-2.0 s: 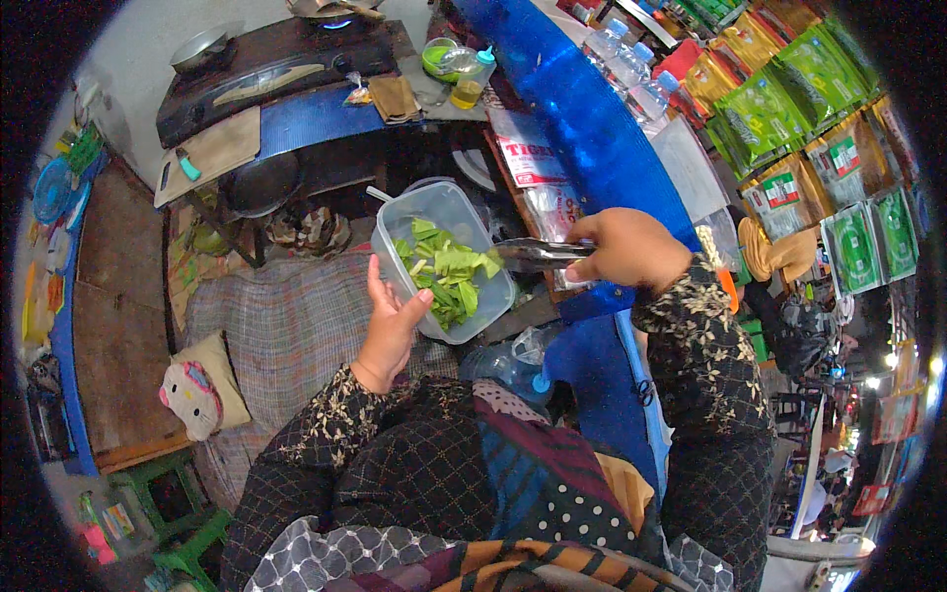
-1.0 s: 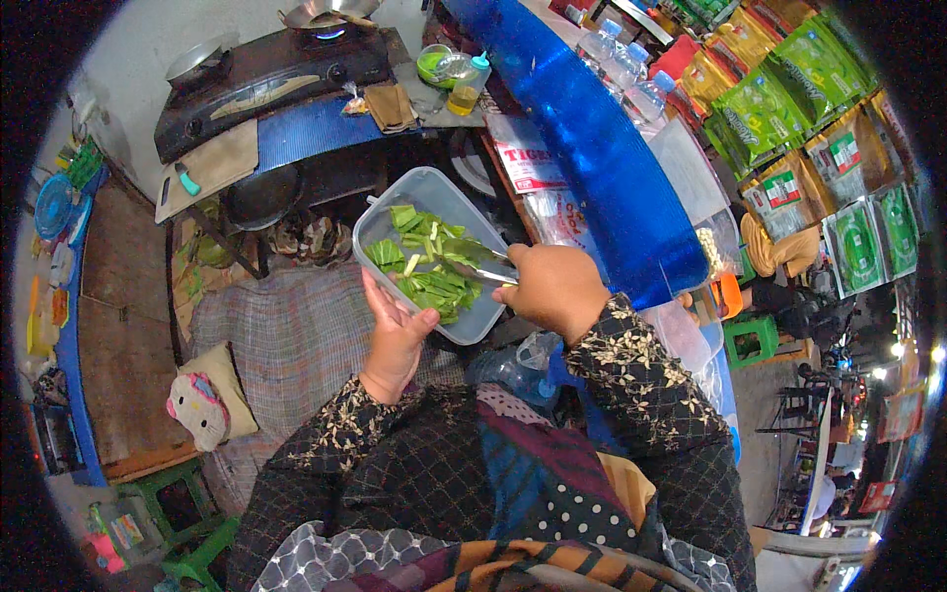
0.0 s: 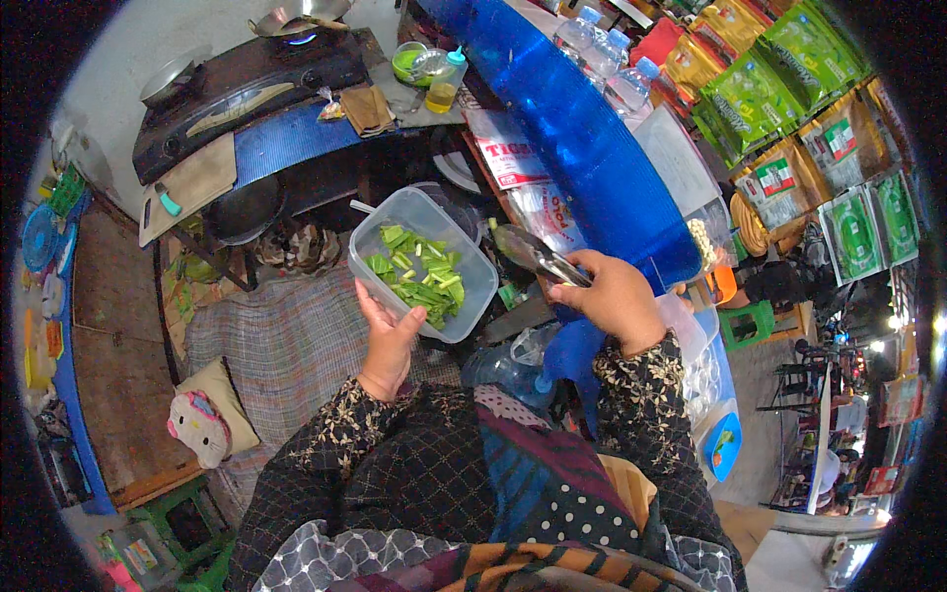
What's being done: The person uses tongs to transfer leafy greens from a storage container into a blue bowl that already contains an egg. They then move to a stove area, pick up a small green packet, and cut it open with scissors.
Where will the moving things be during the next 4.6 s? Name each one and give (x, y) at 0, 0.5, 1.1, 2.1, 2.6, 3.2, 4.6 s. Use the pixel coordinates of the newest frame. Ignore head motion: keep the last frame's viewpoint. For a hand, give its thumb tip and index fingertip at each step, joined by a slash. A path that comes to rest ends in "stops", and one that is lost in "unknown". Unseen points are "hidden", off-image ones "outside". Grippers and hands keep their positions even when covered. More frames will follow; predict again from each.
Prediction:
clear plastic container of greens: (423, 263) (447, 269) (473, 292) (477, 299) (461, 295) (421, 279) (457, 260)
metal tongs with green grips: (539, 258) (515, 256) (520, 271) (526, 290) (505, 285) (558, 266) (522, 302)
left hand: (422, 312)/(365, 275) (432, 319)/(393, 264) (438, 330)/(426, 294) (453, 340)/(432, 303) (449, 335)/(418, 302) (401, 318)/(390, 290) (430, 309)/(413, 268)
right hand: (558, 295)/(571, 268) (530, 309)/(543, 260) (533, 325)/(561, 257) (554, 327)/(569, 292) (526, 317)/(538, 287) (565, 300)/(585, 281) (557, 344)/(562, 290)

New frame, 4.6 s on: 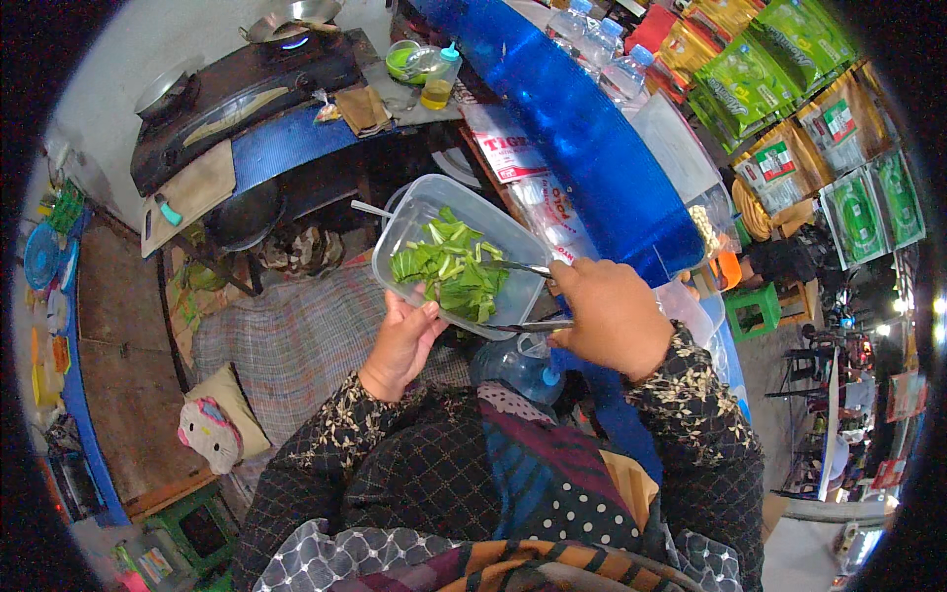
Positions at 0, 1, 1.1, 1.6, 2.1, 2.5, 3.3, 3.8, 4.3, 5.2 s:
clear plastic container of greens: (459, 256) (532, 308) (536, 312) (628, 400) (671, 441) (701, 447) (700, 422) (686, 403) (635, 381) (525, 326)
metal tongs with green grips: (525, 296) (556, 303) (563, 308) (649, 397) (697, 457) (746, 456) (756, 454) (714, 433) (667, 373) (564, 354)
small bunch of leafy greens: hidden hidden hidden (630, 376) (684, 421) (753, 419) (736, 428) stops
left hand: (433, 306)/(416, 267) (500, 330)/(498, 295) (505, 334)/(503, 299) (602, 409)/(605, 375) (659, 435)/(659, 428) (691, 440)/(685, 431) (684, 419)/(684, 402) (668, 404)/(667, 386) (611, 394)/(608, 367) (493, 356)/(490, 321)
right hand: (562, 336)/(565, 283) (579, 346)/(596, 307) (586, 353)/(604, 313) (648, 431)/(670, 409) (692, 482)/(705, 468) (736, 479)/(743, 471) (743, 473)/(757, 465) (715, 460)/(728, 441) (677, 402)/(692, 385) (590, 386)/(604, 353)

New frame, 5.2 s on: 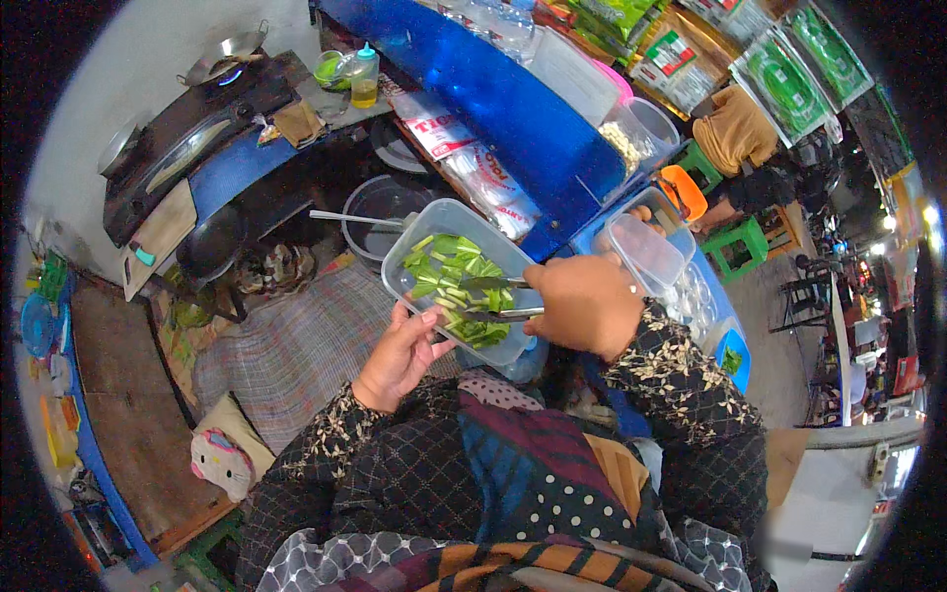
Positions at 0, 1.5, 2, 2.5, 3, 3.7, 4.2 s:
clear plastic container of greens: (462, 281) (402, 272) (375, 275) (410, 254) (416, 253) (408, 264) (427, 266)
metal tongs with green grips: (499, 299) (469, 241) (475, 209) (433, 268) (439, 263) (488, 209) (557, 227)
left hand: (431, 314)/(430, 284) (384, 304)/(378, 295) (362, 311)/(351, 300) (397, 295)/(378, 276) (398, 295)/(389, 285) (389, 305)/(375, 289) (409, 303)/(392, 280)
right hand: (533, 327)/(542, 291) (495, 261)/(502, 239) (499, 238)/(510, 210) (469, 288)/(470, 258) (474, 283)/(475, 257) (512, 235)/(525, 209) (499, 265)/(488, 254)

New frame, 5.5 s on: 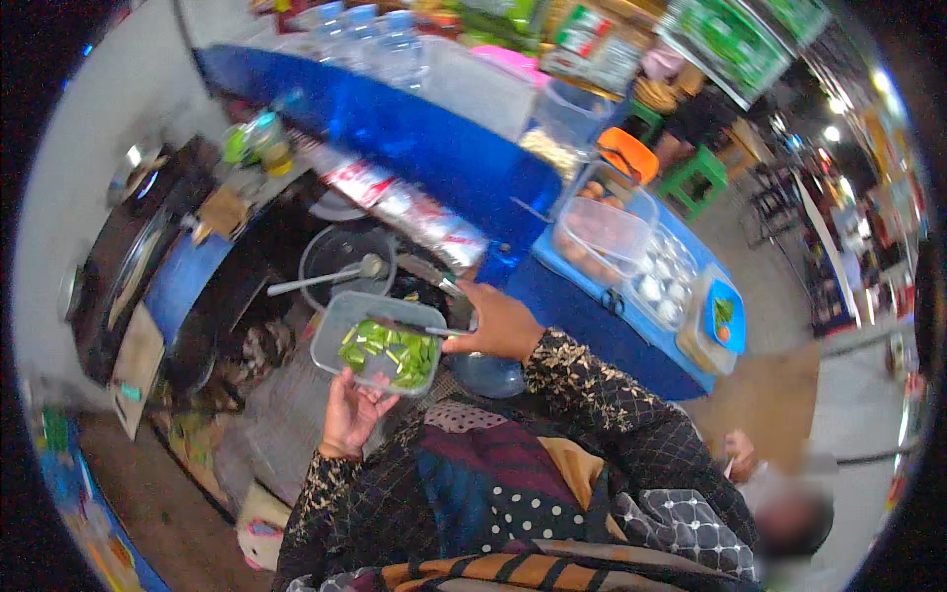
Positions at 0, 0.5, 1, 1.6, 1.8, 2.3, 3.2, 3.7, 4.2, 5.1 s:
clear plastic container of greens: (379, 343) (557, 350) (678, 272) (569, 131) (551, 140) (569, 134) stops
metal tongs with green grips: (425, 302) (628, 334) (722, 263) (636, 112) (612, 113) (652, 186) (496, 318) (410, 376) (374, 392) (366, 405)
translucent plastic lid: (604, 229) (604, 229) (604, 229) (604, 229) (604, 229) (604, 229) (604, 229) (614, 228) (636, 198) (566, 124)
left hand: (350, 368)/(367, 361) (508, 334)/(512, 341) (539, 290)/(553, 292) (373, 373)/(385, 369) (358, 376)/(371, 370) (344, 369)/(356, 367) (502, 354)/(490, 315) (409, 371)/(392, 346) (372, 389)/(356, 368) (353, 410)/(341, 385)
right hand: (452, 347)/(466, 280) (600, 382)/(611, 370) (702, 286)/(690, 286) (600, 126)/(598, 131) (588, 138)/(590, 141) (633, 204)/(626, 212) (517, 380)/(516, 344) (625, 268)/(630, 237) (662, 223)/(666, 213) (590, 132)/(582, 121)

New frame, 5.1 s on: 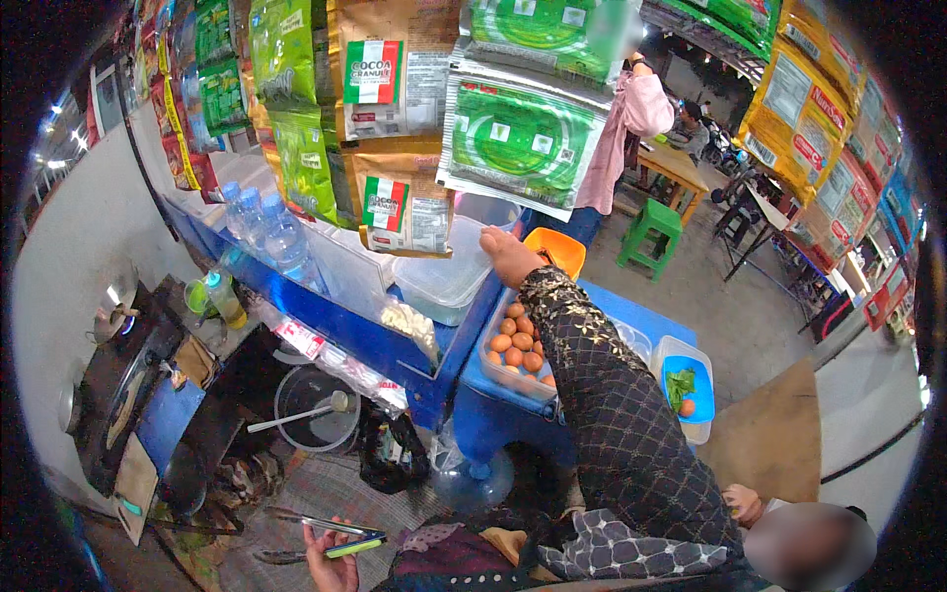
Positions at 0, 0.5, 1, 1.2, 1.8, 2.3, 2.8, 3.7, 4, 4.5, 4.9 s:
metal tongs with green grips: (326, 539) (333, 529) (359, 482) (360, 457) (453, 450) (583, 328) hidden hidden hidden hidden hidden
left hand: (313, 543)/(303, 522) (322, 530)/(314, 509) (374, 494)/(350, 464) (369, 475)/(353, 439) (333, 481)/(337, 448) (296, 469)/(301, 455) (296, 514)/(297, 505) (301, 524)/(301, 516) (202, 450)/(208, 451) (160, 367)/(168, 367) (167, 372)/(165, 379)
right hand: (485, 253)/(475, 243) (495, 286)/(496, 254) (414, 509)/(390, 462) (383, 514)/(365, 447) (448, 488)/(453, 469) (606, 365)/(616, 358) (575, 258)/(582, 256) (601, 276)/(604, 262) (599, 372)/(606, 361) (433, 517)/(432, 507) (410, 521)/(411, 511)

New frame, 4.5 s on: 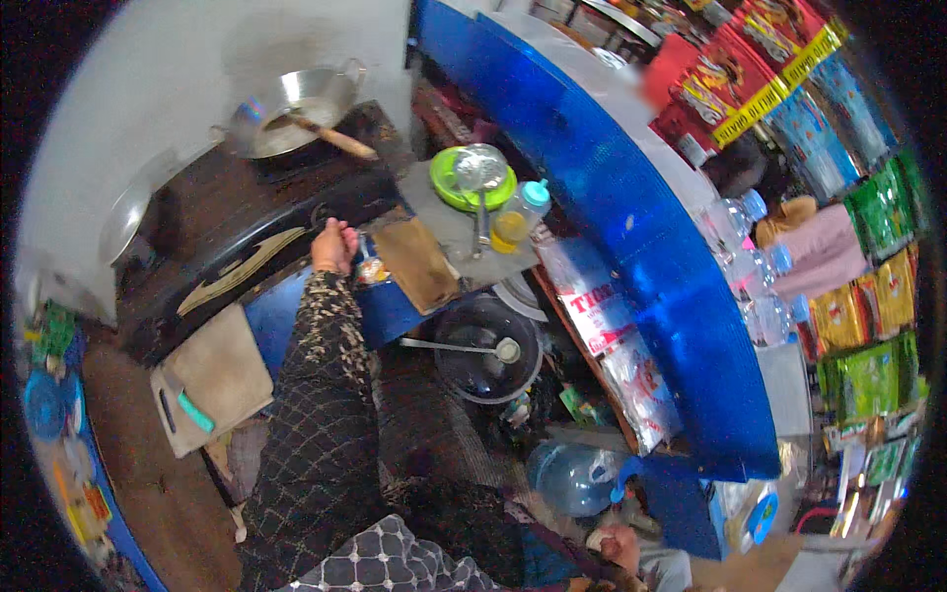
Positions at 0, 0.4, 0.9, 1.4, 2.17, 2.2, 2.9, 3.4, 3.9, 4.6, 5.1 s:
black-handled scissors: (720, 490) (720, 490) (720, 490) (720, 490) (706, 511) (706, 516) (897, 411) hidden hidden hidden (826, 354)
small green packet: (876, 216) (876, 216) (876, 216) (876, 216) (876, 216) (876, 216) (875, 210) (882, 196) (877, 195) (879, 198) (704, 364)
black stove knob: (323, 218) (298, 215) hidden hidden (537, 405) (537, 405) hidden hidden hidden hidden hidden
left hand: (325, 219)/(340, 225) (319, 219)/(308, 225) (339, 220)/(328, 216) (455, 467)/(450, 458) (672, 402)/(684, 365) (702, 389)/(722, 335) (884, 179)/(878, 179) (881, 153)/(881, 164) (877, 152)/(877, 161) (884, 174)/(878, 178) (722, 363)/(719, 341)
right hand: (608, 536)/(611, 527) (598, 538)/(601, 528) (570, 558)/(574, 551) (668, 510)/(671, 504) (690, 515)/(685, 519) (695, 521)/(690, 523) (883, 437)/(886, 427) unknown

